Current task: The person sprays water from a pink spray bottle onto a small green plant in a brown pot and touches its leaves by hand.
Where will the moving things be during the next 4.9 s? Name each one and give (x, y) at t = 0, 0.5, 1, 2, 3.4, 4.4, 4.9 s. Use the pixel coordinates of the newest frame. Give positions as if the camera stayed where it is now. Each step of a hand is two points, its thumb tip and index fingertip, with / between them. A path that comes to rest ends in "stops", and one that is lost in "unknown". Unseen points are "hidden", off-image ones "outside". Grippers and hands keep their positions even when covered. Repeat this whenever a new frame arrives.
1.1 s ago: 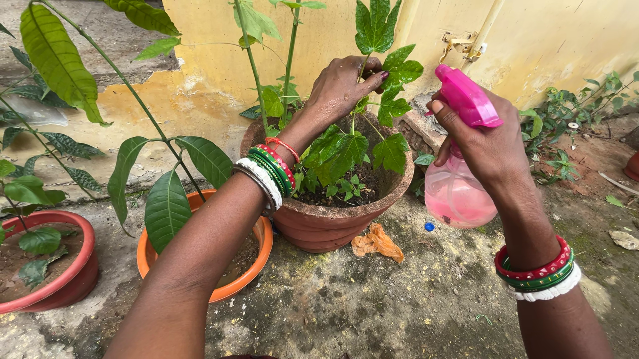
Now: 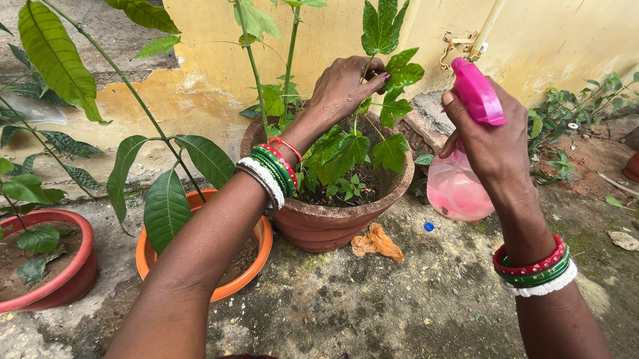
pink spray bottle: (462, 155) (461, 157) (458, 158) (459, 159) (440, 161) (399, 169) (401, 170)
left hand: (386, 77)/(380, 76) (372, 47)/(371, 48) (378, 50)/(380, 59) (384, 56)/(382, 72) (370, 31)/(367, 17) (332, 54)/(338, 52) (313, 54)/(319, 52)
right hand: (444, 97)/(452, 87) (439, 103)/(447, 76) (436, 104)/(443, 75) (437, 103)/(443, 92) (419, 108)/(425, 105) (386, 132)/(393, 120) (387, 159)/(397, 118)

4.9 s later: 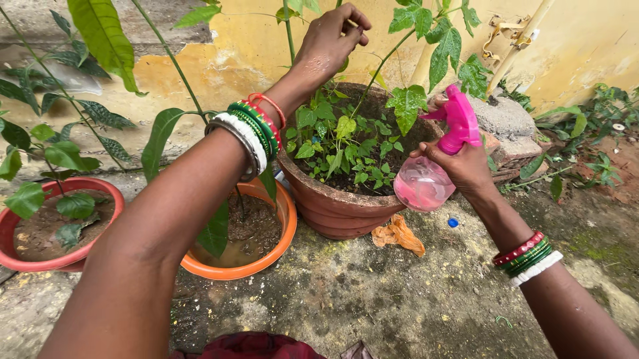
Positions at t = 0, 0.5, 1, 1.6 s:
pink spray bottle: (436, 160) (435, 160) (447, 137) (464, 122)
left hand: (356, 29)/(363, 28) (313, 42)/(320, 34) (305, 20)/outside (343, 8)/outside
right hand: (423, 147)/(438, 104) (424, 144)/(438, 108) (435, 109)/(454, 55) (453, 95)/(483, 21)

